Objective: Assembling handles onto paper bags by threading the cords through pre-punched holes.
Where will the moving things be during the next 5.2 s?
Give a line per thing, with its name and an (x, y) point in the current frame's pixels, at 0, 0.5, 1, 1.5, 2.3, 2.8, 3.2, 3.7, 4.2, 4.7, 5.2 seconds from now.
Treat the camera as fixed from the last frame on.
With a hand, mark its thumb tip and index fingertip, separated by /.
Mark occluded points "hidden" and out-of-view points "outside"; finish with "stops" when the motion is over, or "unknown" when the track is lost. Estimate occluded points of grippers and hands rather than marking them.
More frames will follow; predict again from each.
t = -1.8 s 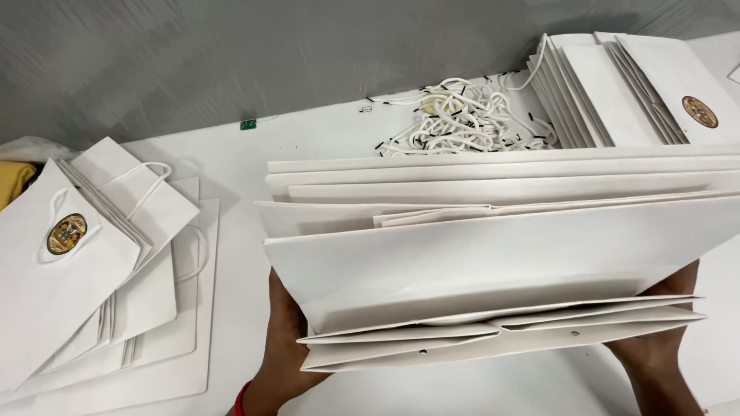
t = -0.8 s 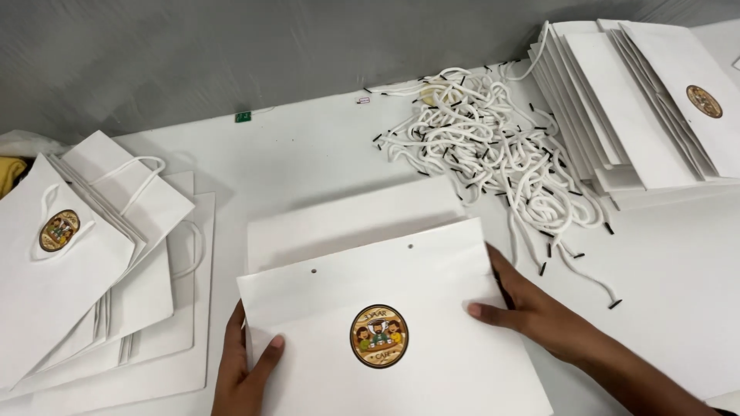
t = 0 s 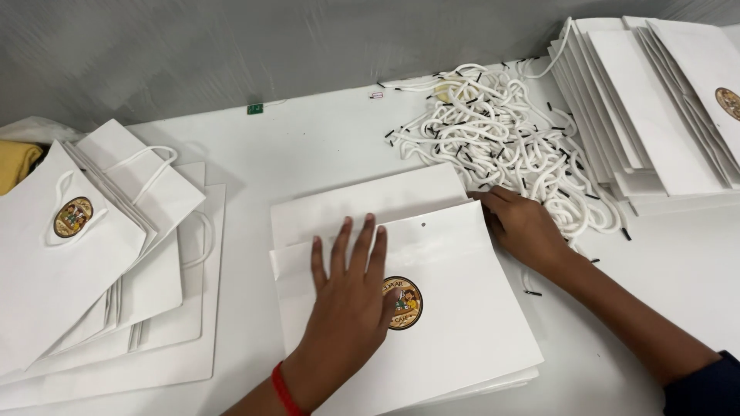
white paper bag with round logo: (407, 318) (402, 337) (399, 339) (399, 334) (400, 336) (402, 340) (402, 341) (395, 339) stops
white cord with black tips: (525, 273) (503, 259) (456, 223) (459, 218) (458, 232) (461, 252) (468, 272) (440, 338) (404, 316) (375, 358) (370, 357)
left hand: (396, 286)/(373, 230) (413, 287)/(402, 240) (411, 266)/(408, 250) (409, 265)/(411, 255) (403, 275)/(415, 268) (407, 270)/(413, 264) (407, 271)/(414, 260) (437, 350)/(448, 335) (372, 305)/(362, 261) (349, 289)/(336, 268) (335, 285)/(335, 271)
right hand: (489, 217)/(476, 196) (530, 256)/(521, 246) (438, 265)/(430, 257) (440, 262)/(436, 257) (438, 266)/(422, 242) (446, 267)/(448, 253) (441, 311)/(439, 300) (552, 309)/(557, 292) (491, 299)/(458, 269) (367, 295)/(355, 283) (359, 284)/(343, 276)

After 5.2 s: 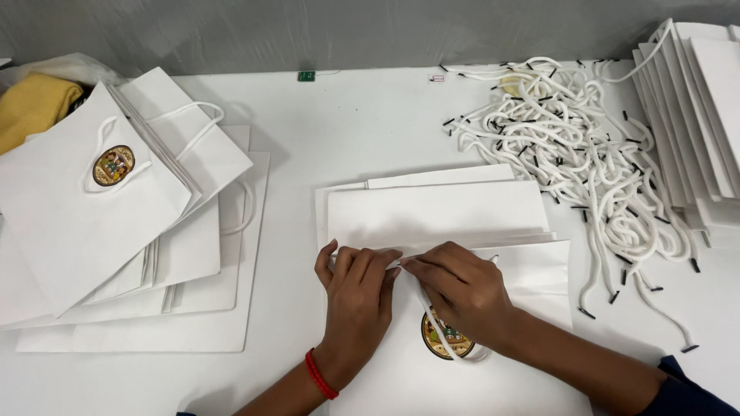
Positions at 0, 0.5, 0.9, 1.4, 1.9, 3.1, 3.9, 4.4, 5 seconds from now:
white paper bag with round logo: (451, 340) (454, 339) (457, 342) (458, 342) (458, 343) (460, 352) (464, 350) (436, 246) (432, 242)
white cord with black tips: (457, 356) (458, 355) (463, 363) (464, 363) (464, 363) (457, 319) (457, 364) (450, 263) (406, 231)
left hand: (394, 270)/(397, 255) (387, 274)/(397, 259) (411, 279)/(405, 270) (406, 279)/(404, 279) (411, 283)/(407, 283) (391, 277)/(402, 276) (397, 268)/(402, 266) (458, 331)/(453, 305) (454, 328)/(447, 283)
right hand: (422, 273)/(409, 263) (407, 278)/(404, 269) (428, 271)/(420, 255) (420, 280)/(407, 270) (418, 266)/(418, 259) (411, 307)/(424, 309) (432, 280)/(445, 239) (502, 249)/(501, 228) (486, 344)/(481, 333)

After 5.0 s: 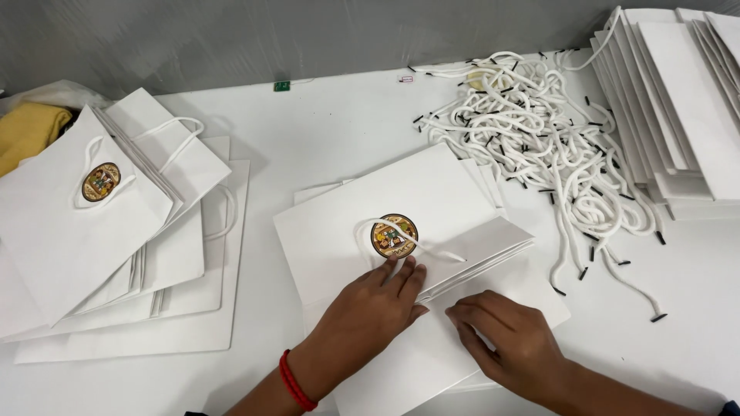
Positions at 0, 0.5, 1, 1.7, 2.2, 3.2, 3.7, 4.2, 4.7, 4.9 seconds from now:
white paper bag with round logo: (399, 231) (403, 232) (408, 231) (407, 228) (408, 220) (403, 217) (403, 218) (402, 222) stops
white cord with black tips: (562, 237) (562, 237) (562, 237) (562, 237) (555, 240) (543, 226) (540, 231) (522, 255) (515, 270) (495, 283)
left hand: (425, 312)/(416, 270) (420, 322)/(412, 269) (411, 294)/(419, 286) (444, 268)/(425, 262) (448, 258)/(419, 253) (447, 251)/(424, 246) (443, 254)/(424, 250) (436, 259)/(439, 258) stops
right hand: (457, 326)/(452, 316) (461, 309)/(451, 298) (488, 287)/(469, 269) (546, 264)/(541, 250) (540, 296)/(537, 278) (539, 272)/(532, 256) (470, 251)/(464, 246) (467, 260)/(472, 248) (467, 265)/(463, 249) (471, 259)/(471, 249)

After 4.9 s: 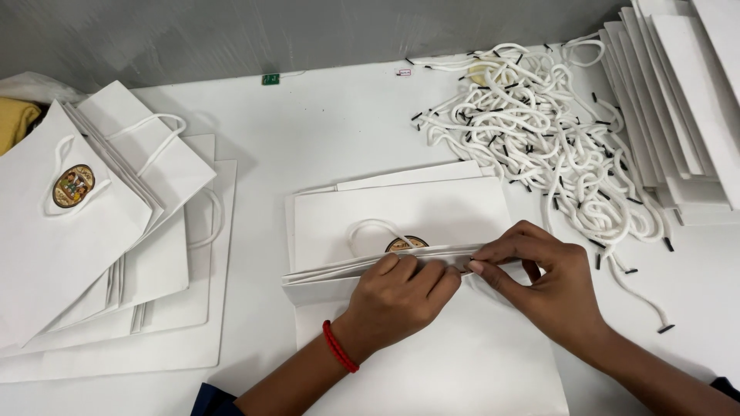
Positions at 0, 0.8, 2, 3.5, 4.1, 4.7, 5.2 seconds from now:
white paper bag with round logo: (405, 233) (410, 238) (416, 256) (417, 235) (409, 232) stops
white cord with black tips: (365, 221) (369, 223) (393, 232) (380, 215) stops
white cord with black tips: (503, 295) (499, 323) (484, 371) (425, 324) (448, 314) (405, 301) (402, 308)
left hand: (447, 270)/(441, 271) (439, 271)/(440, 271) (396, 377)/(407, 349) (359, 288)/(363, 279) (358, 289)/(364, 277) (371, 298)/(370, 293) (367, 298)/(360, 303)
right hand: (479, 270)/(478, 259) (471, 346)/(467, 341) (549, 341)/(529, 323) (381, 299)/(384, 300) (376, 299)/(376, 299) (386, 296)/(372, 276) (390, 303)/(389, 296)

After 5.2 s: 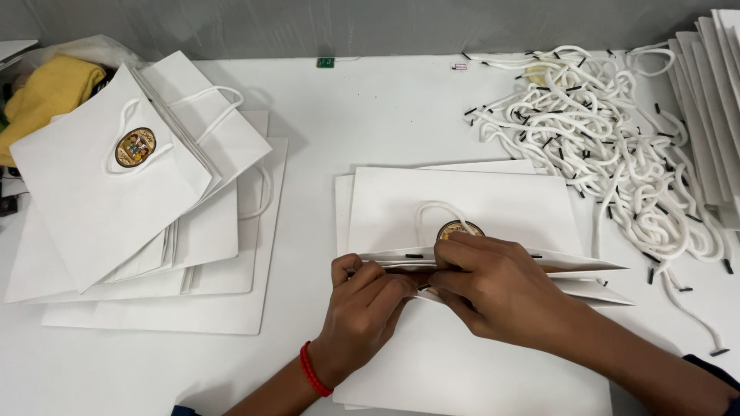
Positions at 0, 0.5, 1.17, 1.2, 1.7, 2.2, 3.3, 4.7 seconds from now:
white paper bag with round logo: (466, 231) (470, 233) (477, 235) (477, 234) (482, 236) (480, 239) (422, 262) (113, 150)
white cord with black tips: (434, 203) (438, 205) (445, 206) (445, 206) (451, 209) (451, 211) (386, 237) (118, 124)
white cord with black tips: (457, 303) (458, 305) (458, 304) (459, 304) (473, 323) (461, 406) (457, 394) (231, 108)
left hand: (413, 289)/(408, 293) (416, 292)/(412, 298) (413, 291)/(415, 292) (411, 290)/(415, 290) (408, 290)/(419, 284) (433, 324)/(428, 283) (297, 346)/(274, 310) (491, 372)/(476, 304)
right hand: (439, 296)/(439, 290) (442, 296)/(445, 292) (447, 296)/(442, 285) (449, 297)/(446, 287) (437, 365)/(418, 328) outside/(525, 409) (572, 305)/(566, 271) (597, 254)/(594, 228)

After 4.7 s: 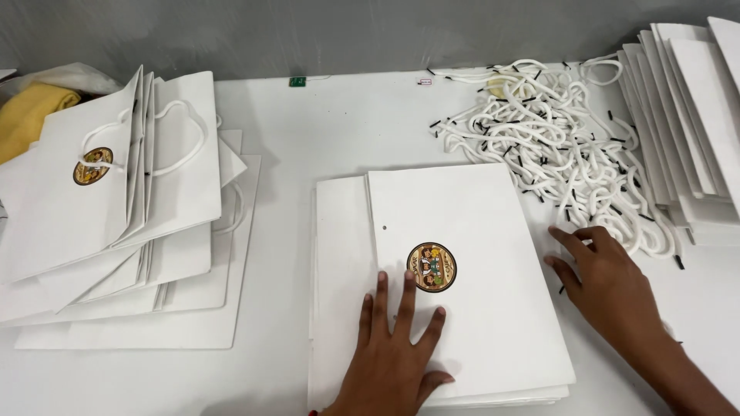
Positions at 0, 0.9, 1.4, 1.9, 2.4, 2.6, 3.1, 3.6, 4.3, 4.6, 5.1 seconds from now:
white paper bag with round logo: (465, 280) (450, 291) (455, 315) (457, 329) (439, 334) (439, 331) (442, 328) stops
white cord with black tips: (562, 225) (544, 275) (496, 345) (522, 302) (537, 297) (528, 288) (543, 268) (566, 287) (563, 282) (570, 287) (581, 293)
left hand: (460, 384)/(445, 317) (371, 265)/(325, 214) (422, 242)/(413, 181) (461, 288)/(457, 241) (436, 288)/(457, 241) (440, 281)/(452, 243) (444, 271)/(451, 248) (446, 270)/(455, 251) (442, 280)/(458, 255) (442, 280)/(458, 253) (444, 273)/(456, 253)
right hand: (560, 263)/(556, 238) (527, 357)/(513, 345) (502, 404)/(497, 404) (586, 310)/(572, 290) (468, 406)/(432, 372) (458, 372)/(435, 348) (473, 314)/(467, 302) (482, 270)/(483, 261) (472, 282)/(465, 268) (480, 272)/(477, 260) (484, 271)/(479, 261)

